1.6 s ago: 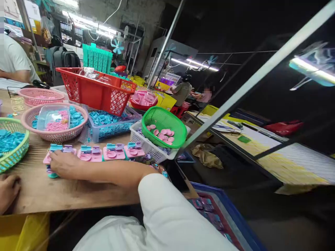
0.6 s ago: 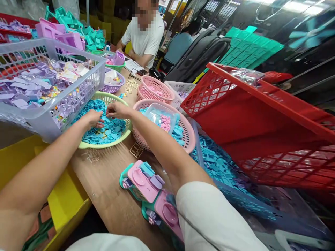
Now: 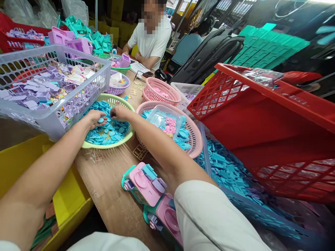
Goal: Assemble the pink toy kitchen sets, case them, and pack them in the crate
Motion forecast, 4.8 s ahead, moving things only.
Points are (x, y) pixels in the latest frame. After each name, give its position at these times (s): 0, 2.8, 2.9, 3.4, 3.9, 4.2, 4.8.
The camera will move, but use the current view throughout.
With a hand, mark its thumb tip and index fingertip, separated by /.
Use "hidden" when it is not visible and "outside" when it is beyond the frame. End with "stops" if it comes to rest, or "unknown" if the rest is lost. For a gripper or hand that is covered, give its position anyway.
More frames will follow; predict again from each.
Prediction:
right hand: (113, 118)/(111, 118) (109, 117)/(110, 115) (106, 118)/(110, 114) (112, 127)/(110, 123) (111, 140)/(109, 135) (114, 141)/(110, 136) (117, 116)/(111, 116)

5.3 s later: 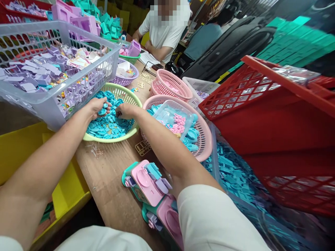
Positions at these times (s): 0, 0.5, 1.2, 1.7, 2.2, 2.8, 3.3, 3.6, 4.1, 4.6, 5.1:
right hand: (120, 118)/(117, 118) (123, 125)/(118, 123) (118, 122)/(114, 122) (109, 112)/(108, 109) (109, 106)/(113, 107) (110, 102)/(113, 103) (111, 112)/(113, 111) (112, 114)/(112, 114) (113, 115)/(112, 116) (113, 130)/(112, 126) (106, 117)/(108, 114)

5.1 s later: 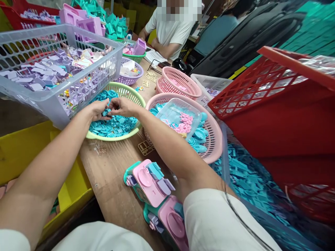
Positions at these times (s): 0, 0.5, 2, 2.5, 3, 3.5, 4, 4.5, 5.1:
handful of blue plastic discs: (106, 112) hidden hidden hidden hidden outside outside outside outside
left hand: (108, 98)/(112, 106) (106, 105)/(108, 107) unknown
right hand: (109, 116)/(111, 112) (110, 128)/(106, 125) unknown

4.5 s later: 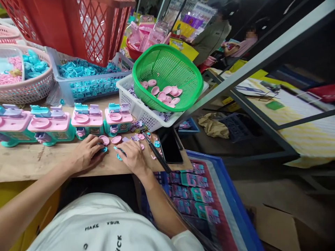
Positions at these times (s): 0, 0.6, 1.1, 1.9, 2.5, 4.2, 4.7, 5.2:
handful of blue plastic discs: (104, 149) (94, 149) (94, 151) stops
blue plastic disc: (119, 157) (109, 162) (108, 165) stops
left hand: (104, 152)/(106, 150) (87, 156)/(89, 152) (88, 155)/(91, 148) (80, 151)/(87, 147) (88, 155)/(90, 153) outside outside outside
right hand: (116, 149)/(116, 149) (107, 165)/(108, 161) (129, 158)/(127, 155) (125, 154)/(117, 147) (127, 158)/(123, 154) unknown

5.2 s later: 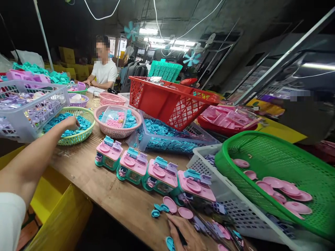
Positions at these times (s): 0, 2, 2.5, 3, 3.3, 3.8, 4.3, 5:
blue plastic disc: hidden hidden hidden (134, 188) (154, 209) (153, 209) (163, 219) (163, 219)
right hand: (172, 223)/(166, 216) outside/(209, 246) outside/(219, 249) outside/(214, 249) outside outside (191, 248)/(183, 241) (227, 201)/(217, 192)

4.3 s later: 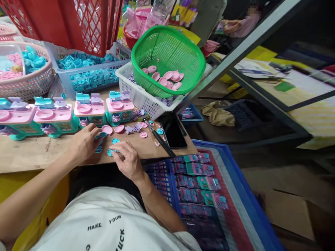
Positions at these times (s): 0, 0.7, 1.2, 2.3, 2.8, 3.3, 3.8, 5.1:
blue plastic disc: (118, 148) (118, 148) (118, 148) (120, 142) (113, 138) hidden hidden (128, 103)
left hand: (102, 137)/(101, 135) (125, 111)/(124, 111) (124, 98)/(125, 95) (120, 144)/(120, 145) (118, 139)/(123, 138) (124, 97)/(127, 100) (122, 99)/(126, 101) (122, 101)/(127, 104)
right hand: (112, 152)/(108, 151) (127, 108)/(124, 106) (127, 101)/(125, 102) (124, 139)/(125, 144) (119, 137)/(120, 139) (131, 103)/(127, 99) (130, 100)/(125, 98) (131, 101)/(125, 101)

